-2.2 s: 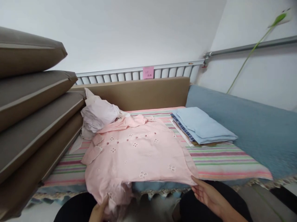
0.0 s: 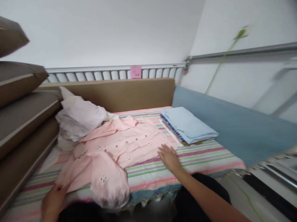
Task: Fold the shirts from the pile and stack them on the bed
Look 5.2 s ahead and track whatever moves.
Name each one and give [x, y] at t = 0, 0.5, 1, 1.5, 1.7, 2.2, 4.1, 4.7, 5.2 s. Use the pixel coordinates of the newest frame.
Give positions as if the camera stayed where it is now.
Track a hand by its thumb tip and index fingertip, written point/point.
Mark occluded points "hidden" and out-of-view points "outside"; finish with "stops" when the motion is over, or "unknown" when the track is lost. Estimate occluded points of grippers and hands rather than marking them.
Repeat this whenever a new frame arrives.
pink eyelet button-up shirt: [122, 148] [124, 147] [126, 148] [125, 148] [117, 148] [116, 149] [116, 148] [125, 148] [128, 148]
right hand: [160, 153]/[159, 149] [158, 153]/[157, 147] [121, 211]/[121, 205] unknown

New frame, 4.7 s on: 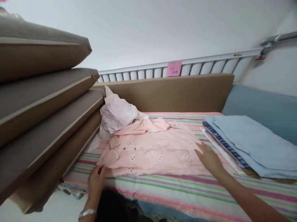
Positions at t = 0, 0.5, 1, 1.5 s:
pink eyelet button-up shirt: [155, 151] [157, 151] [157, 150] [161, 144]
left hand: [105, 167]/[106, 165] [133, 165]/[133, 155] [134, 163]/[134, 154] [155, 132]/[154, 126]
right hand: [196, 149]/[195, 143] [181, 159]/[181, 150] stops

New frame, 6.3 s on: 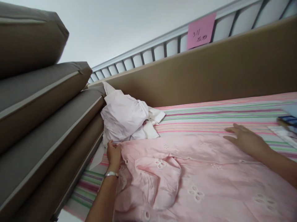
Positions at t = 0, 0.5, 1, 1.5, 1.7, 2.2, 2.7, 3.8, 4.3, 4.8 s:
pink eyelet button-up shirt: [195, 179] [193, 177] [197, 181] [205, 195] [214, 209] [189, 188] [180, 183] [171, 184] [167, 186] [163, 181]
left hand: [120, 144]/[114, 140] [139, 151]/[132, 143] [133, 149]/[131, 143] outside/[124, 204] [120, 217]/[122, 198] [131, 153]/[134, 148] [132, 155]/[136, 151] stops

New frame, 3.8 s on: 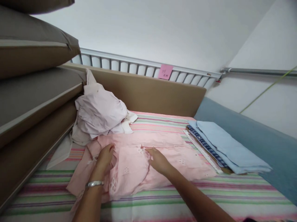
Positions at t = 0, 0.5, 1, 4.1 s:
pink eyelet button-up shirt: [144, 163] [144, 163] [139, 163] [140, 157]
left hand: [113, 148]/[115, 145] [112, 148]/[115, 144] [112, 148]/[114, 144] [133, 155]/[134, 147]
right hand: [152, 160]/[144, 153] [160, 153]/[160, 150] [177, 164]/[174, 157] [182, 141]/[183, 140]

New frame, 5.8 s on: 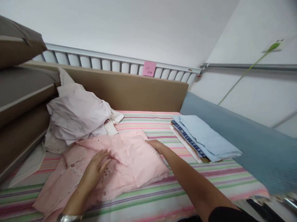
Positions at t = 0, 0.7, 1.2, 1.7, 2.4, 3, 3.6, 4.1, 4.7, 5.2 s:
pink eyelet button-up shirt: [109, 166] [150, 170] [150, 169] [155, 174] [151, 175] [151, 174] [154, 174] [154, 173] [153, 172] [151, 168]
left hand: [110, 160]/[110, 153] [145, 183]/[138, 171] unknown
right hand: [145, 140]/[146, 144] [186, 156]/[184, 155] [193, 177]/[194, 183] [201, 181]/[197, 172] [180, 164]/[174, 160] [189, 159]/[181, 153] [192, 155]/[186, 151] [185, 160]/[178, 156] [204, 182]/[196, 173] [199, 183]/[192, 173]

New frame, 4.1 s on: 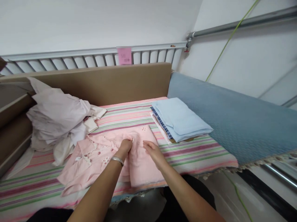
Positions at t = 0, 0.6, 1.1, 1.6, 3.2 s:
left hand: [134, 138]/[134, 144] [137, 143]/[133, 141] [131, 141]/[130, 140] [128, 142]/[124, 139] [68, 170]/[66, 174]
right hand: [143, 145]/[141, 142] [159, 162]/[157, 155] [156, 162]/[154, 155] [157, 154]/[155, 148] [122, 152]/[122, 143]

